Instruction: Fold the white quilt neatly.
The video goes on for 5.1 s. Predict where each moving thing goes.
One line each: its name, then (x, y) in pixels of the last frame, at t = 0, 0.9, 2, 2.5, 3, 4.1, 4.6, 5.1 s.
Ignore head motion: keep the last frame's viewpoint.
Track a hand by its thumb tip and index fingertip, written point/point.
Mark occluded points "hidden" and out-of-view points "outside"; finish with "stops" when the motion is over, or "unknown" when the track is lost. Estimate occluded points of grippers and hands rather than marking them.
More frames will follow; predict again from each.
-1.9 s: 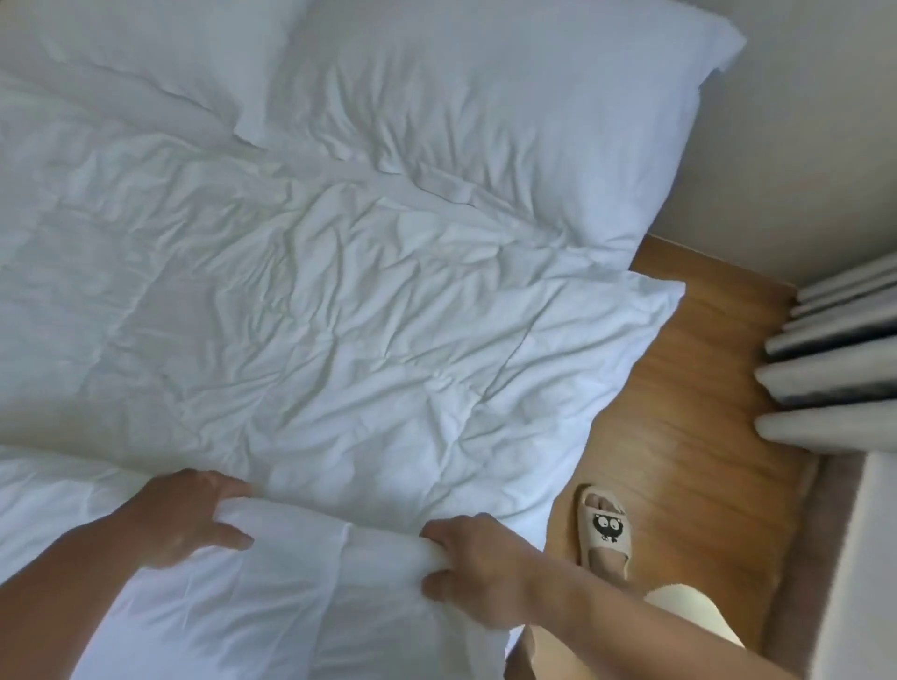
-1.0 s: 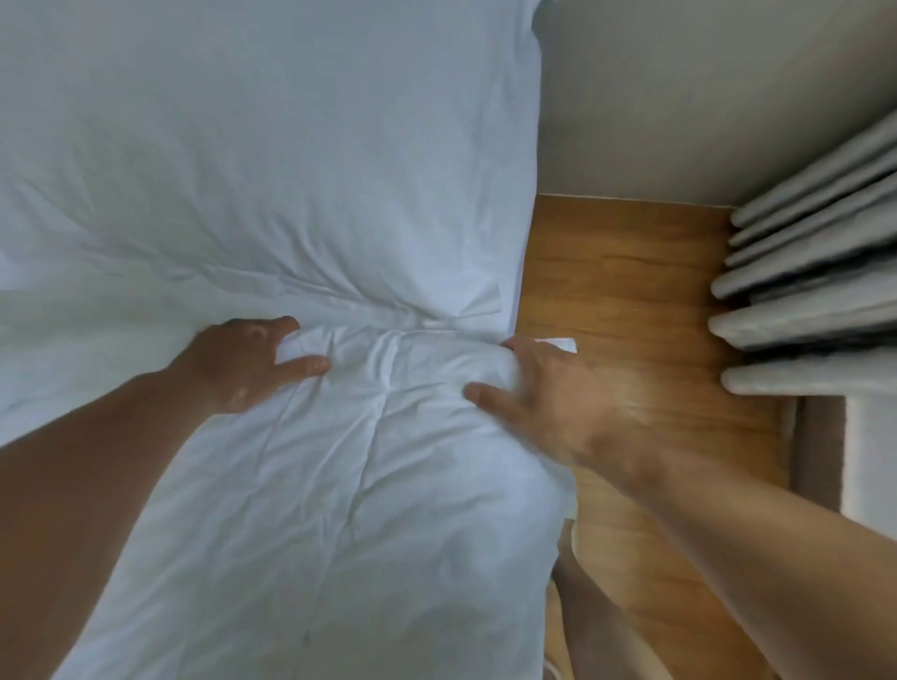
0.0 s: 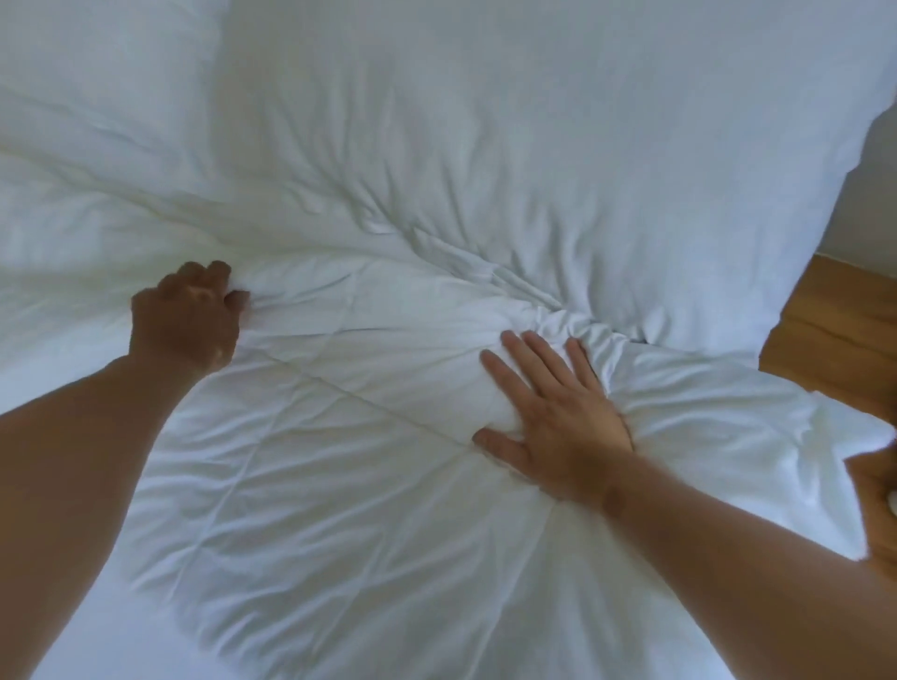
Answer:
white quilt: (364, 449) (280, 415) outside stops
left hand: (236, 286)/(213, 278) (235, 420)/(204, 387) outside unknown
right hand: (481, 432)/(490, 354) (487, 416)/(497, 347) outside/(671, 630) outside unknown

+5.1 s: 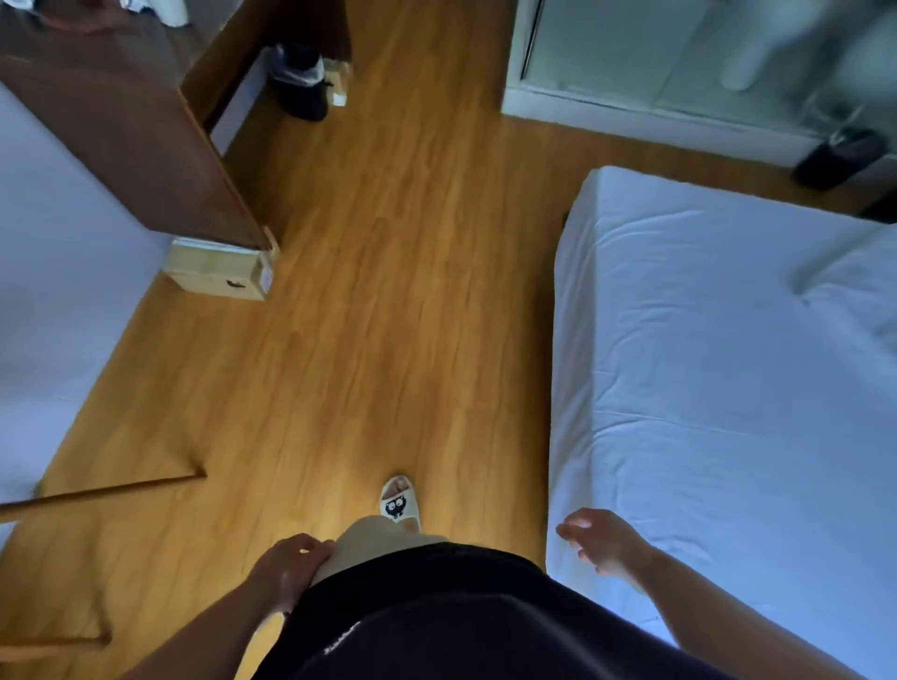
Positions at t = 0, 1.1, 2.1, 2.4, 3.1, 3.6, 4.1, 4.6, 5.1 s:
white quilt: (862, 294) (862, 294) (862, 294) (862, 294) (862, 294) (862, 294) outside outside outside
left hand: (329, 554)/(320, 565) (516, 92)/(511, 101) outside (766, 1)/(757, 2) outside outside outside (872, 325)/(862, 333) outside
right hand: (558, 527)/(561, 531) (642, 139)/(641, 152) (758, 51)/(751, 62) (796, 54)/(786, 61) (896, 138)/(879, 149) outside (856, 282)/(825, 298) (839, 281)/(833, 282) outside

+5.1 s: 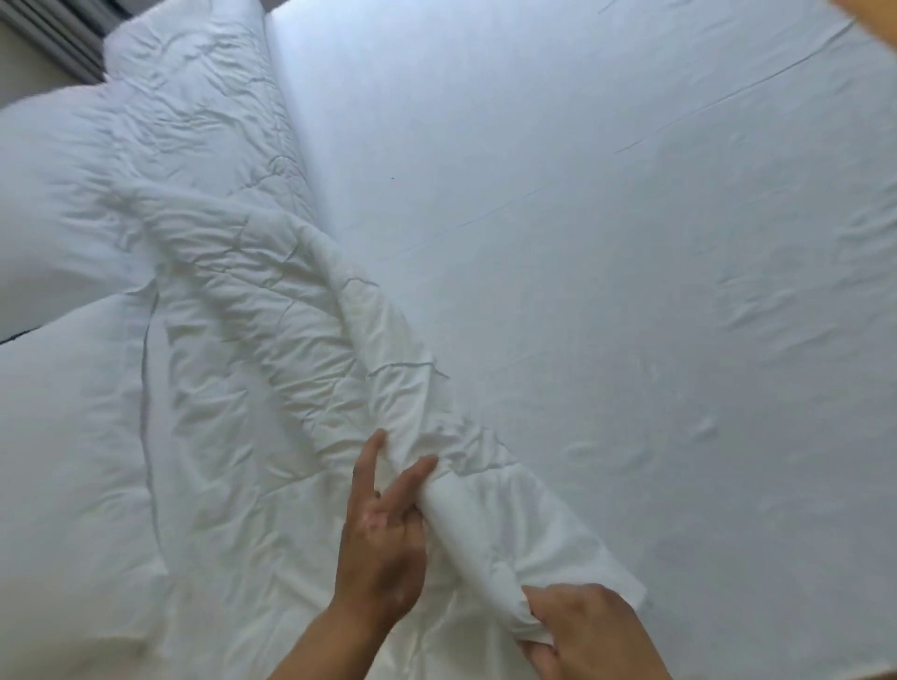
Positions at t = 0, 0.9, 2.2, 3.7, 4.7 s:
white quilt: (287, 336) (297, 459) (309, 514) (278, 526) outside
left hand: (404, 498)/(447, 460) outside outside outside outside
right hand: (514, 643)/(500, 625) outside/(347, 648) outside outside unknown

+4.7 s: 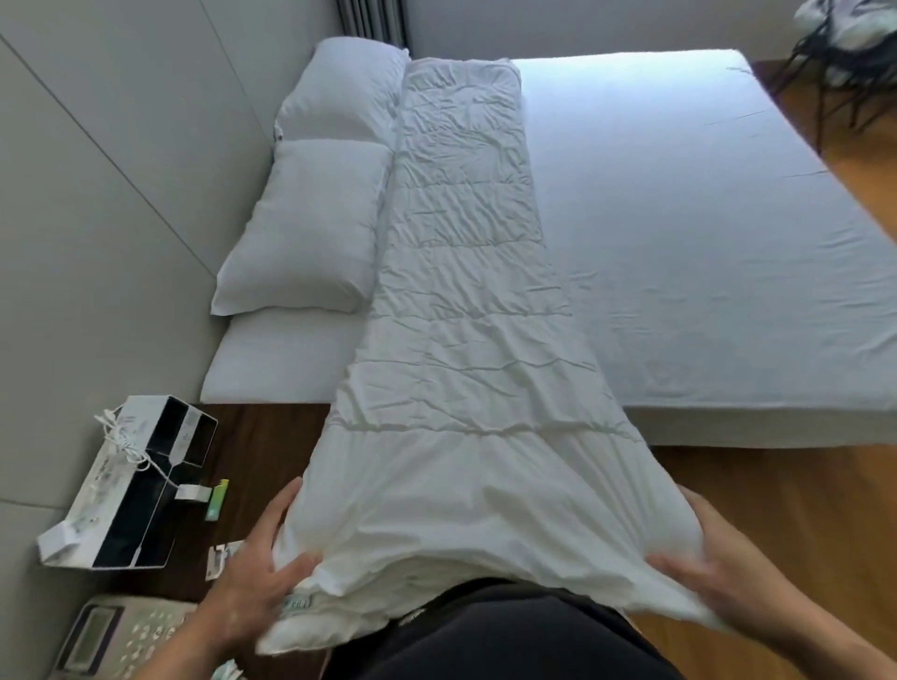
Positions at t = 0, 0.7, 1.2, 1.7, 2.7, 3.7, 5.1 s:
white quilt: (469, 294) (490, 258) (475, 154) (461, 131) (465, 186) (463, 207) (465, 229)
left hand: (329, 555)/(309, 476) (324, 397)/(318, 367) (336, 169)/(332, 172) (368, 127)/(371, 124) (416, 180)/(403, 186) (415, 272)/(391, 277) (394, 297)/(382, 305)
right hand: (644, 563)/(652, 489) (667, 413)/(664, 386) (602, 141)/(600, 133) (541, 92)/(539, 91) (508, 176)/(520, 185) (527, 263)/(538, 280) (530, 302)/(539, 305)

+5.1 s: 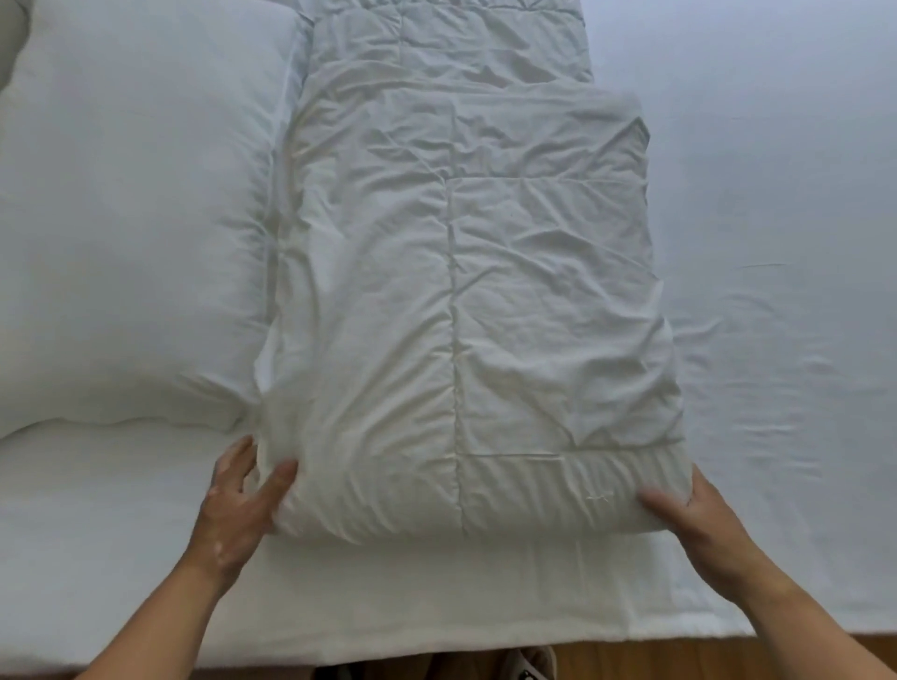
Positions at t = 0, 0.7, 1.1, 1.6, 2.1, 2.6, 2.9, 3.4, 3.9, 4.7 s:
white quilt: (469, 266) (470, 291) (500, 442) (517, 643) outside (535, 586) (514, 407) (485, 307) (478, 309) (474, 327)
left hand: (303, 458)/(285, 443) (311, 677)/(292, 642) outside unknown
right hand: (631, 482)/(635, 456) outside/(751, 668) unknown

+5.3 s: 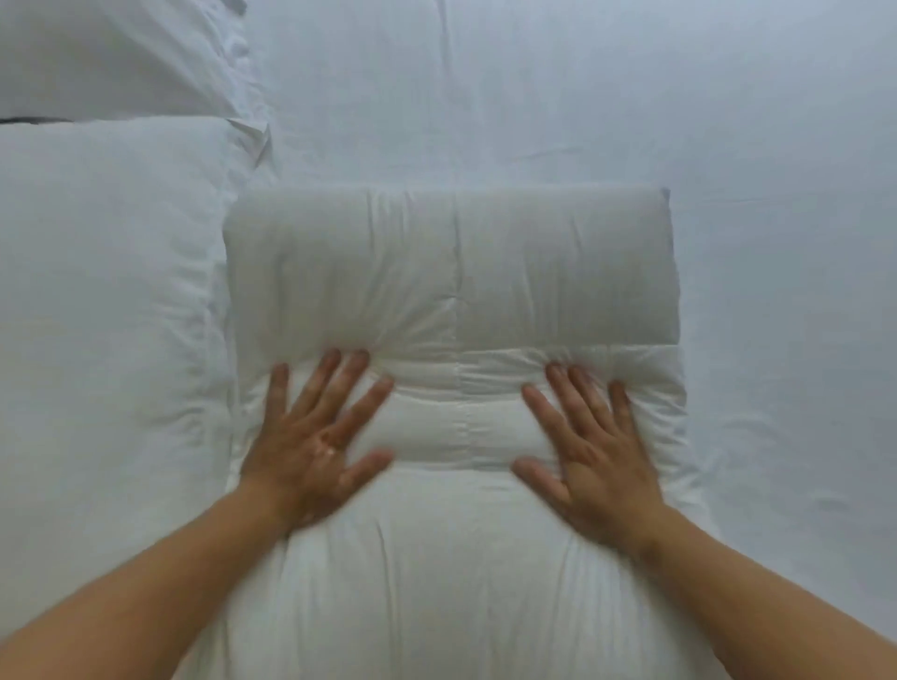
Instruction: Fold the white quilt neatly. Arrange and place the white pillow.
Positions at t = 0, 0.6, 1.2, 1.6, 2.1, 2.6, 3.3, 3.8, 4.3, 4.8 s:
white pillow: (105, 336) (105, 336) (105, 336) (105, 336) (105, 336) (53, 429) outside hidden hidden outside
left hand: (385, 452)/(384, 383) (448, 623)/(436, 513) (402, 240)/(380, 184) (384, 260)/(370, 218) (373, 273)/(353, 222) outside outside unknown
right hand: (520, 459)/(531, 388) (519, 648)/(526, 515) (519, 222)/(546, 172) (523, 243)/(536, 214) (523, 243)/(543, 215) (95, 452)/(166, 360) outside unknown

